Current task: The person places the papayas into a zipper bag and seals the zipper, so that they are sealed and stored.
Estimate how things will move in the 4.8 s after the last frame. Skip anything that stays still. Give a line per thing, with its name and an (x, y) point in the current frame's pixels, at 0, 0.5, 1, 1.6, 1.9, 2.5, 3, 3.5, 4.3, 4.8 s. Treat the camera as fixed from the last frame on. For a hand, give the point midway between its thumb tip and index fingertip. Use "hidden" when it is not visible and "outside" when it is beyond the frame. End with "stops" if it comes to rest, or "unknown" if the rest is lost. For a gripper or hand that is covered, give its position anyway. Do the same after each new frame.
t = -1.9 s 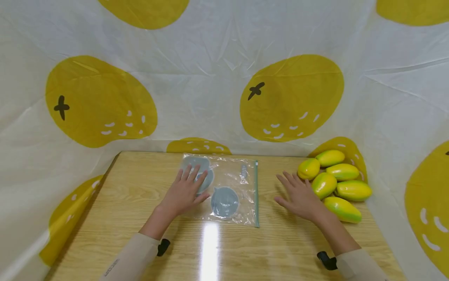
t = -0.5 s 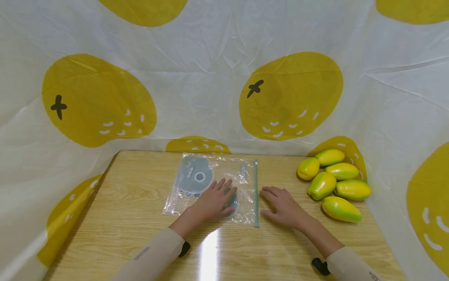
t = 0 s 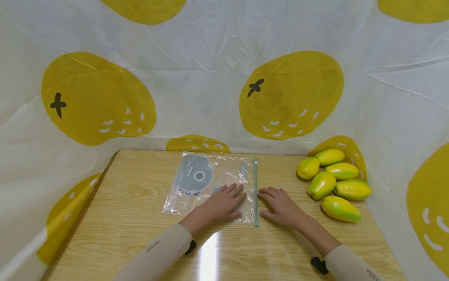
left hand: (249, 205) (249, 206) (249, 206) (252, 200) (254, 198) (257, 197) (256, 199) (252, 194) stops

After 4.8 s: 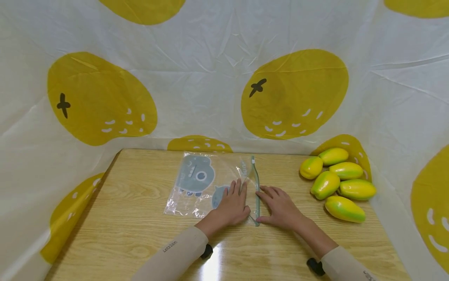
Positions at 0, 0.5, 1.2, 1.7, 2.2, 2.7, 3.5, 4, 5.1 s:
left hand: (251, 193) (254, 196) (255, 200) (258, 200) (259, 199) (256, 198) (250, 197) (248, 196) (244, 198)
right hand: (261, 206) (263, 196) (261, 187) (261, 187) (261, 186) (261, 187) (260, 188) (259, 188) (256, 190)

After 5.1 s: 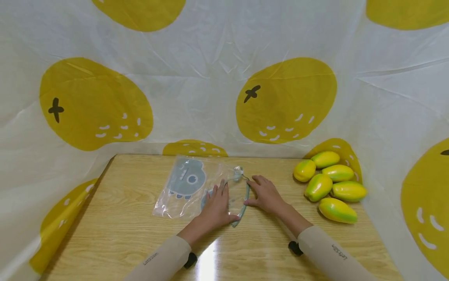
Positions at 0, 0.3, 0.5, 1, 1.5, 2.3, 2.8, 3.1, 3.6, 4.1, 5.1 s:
yellow-green papaya: (337, 211) (337, 211) (337, 211) (337, 211) (337, 211) (337, 211) (337, 211) (337, 211) (337, 209) (336, 211) (309, 194)
right hand: (251, 193) (250, 193) (250, 193) (250, 193) (250, 194) (286, 190) (326, 198) (341, 204) (340, 211) (342, 213) (314, 194)

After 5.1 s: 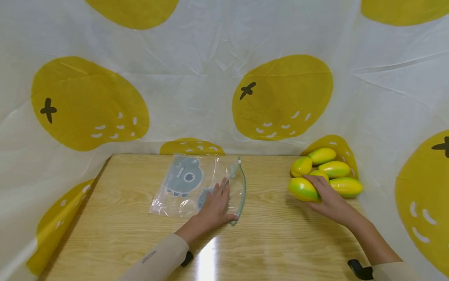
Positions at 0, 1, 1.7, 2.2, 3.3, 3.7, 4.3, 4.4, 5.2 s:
yellow-green papaya: (304, 190) (253, 181) (244, 184) (241, 183) (227, 174) stops
yellow-green papaya: (319, 176) (319, 176) (319, 176) (319, 176) (319, 176) (319, 176) (319, 176) (319, 176) (310, 193)
right hand: (310, 190) (262, 180) (251, 183) (251, 181) (244, 180) (254, 178) (312, 174) (316, 174) (312, 193)

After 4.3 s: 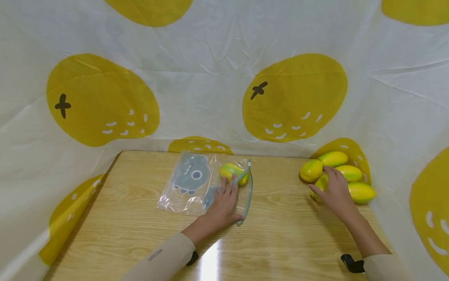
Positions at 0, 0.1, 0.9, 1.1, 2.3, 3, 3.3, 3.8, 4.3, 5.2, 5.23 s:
yellow-green papaya: (234, 174) (234, 174) (234, 174) (234, 174) (234, 174) (234, 174) (234, 174) (229, 170) (223, 168) (215, 166) (214, 166)
yellow-green papaya: (321, 187) (321, 187) (320, 196) (321, 196) (304, 193) (272, 186) (262, 185) (254, 184) (251, 182) (241, 179) (240, 179)
right hand: (321, 176) (326, 177) (321, 196) (323, 200) (309, 194) (281, 186) (271, 186) (265, 185) (260, 183) (258, 180) (257, 180)

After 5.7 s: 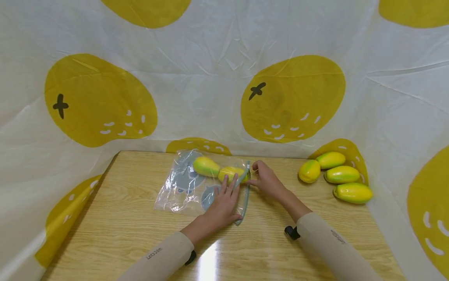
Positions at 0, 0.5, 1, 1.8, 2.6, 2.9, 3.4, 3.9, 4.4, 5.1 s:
yellow-green papaya: (309, 172) (309, 172) (309, 172) (308, 169) (305, 171) (306, 171) (295, 172) (279, 180) (266, 184) (256, 184)
right hand: (254, 176) (252, 173) (273, 173) (311, 165) (311, 172) (312, 172) (303, 173) (287, 182) (275, 185) (265, 184)

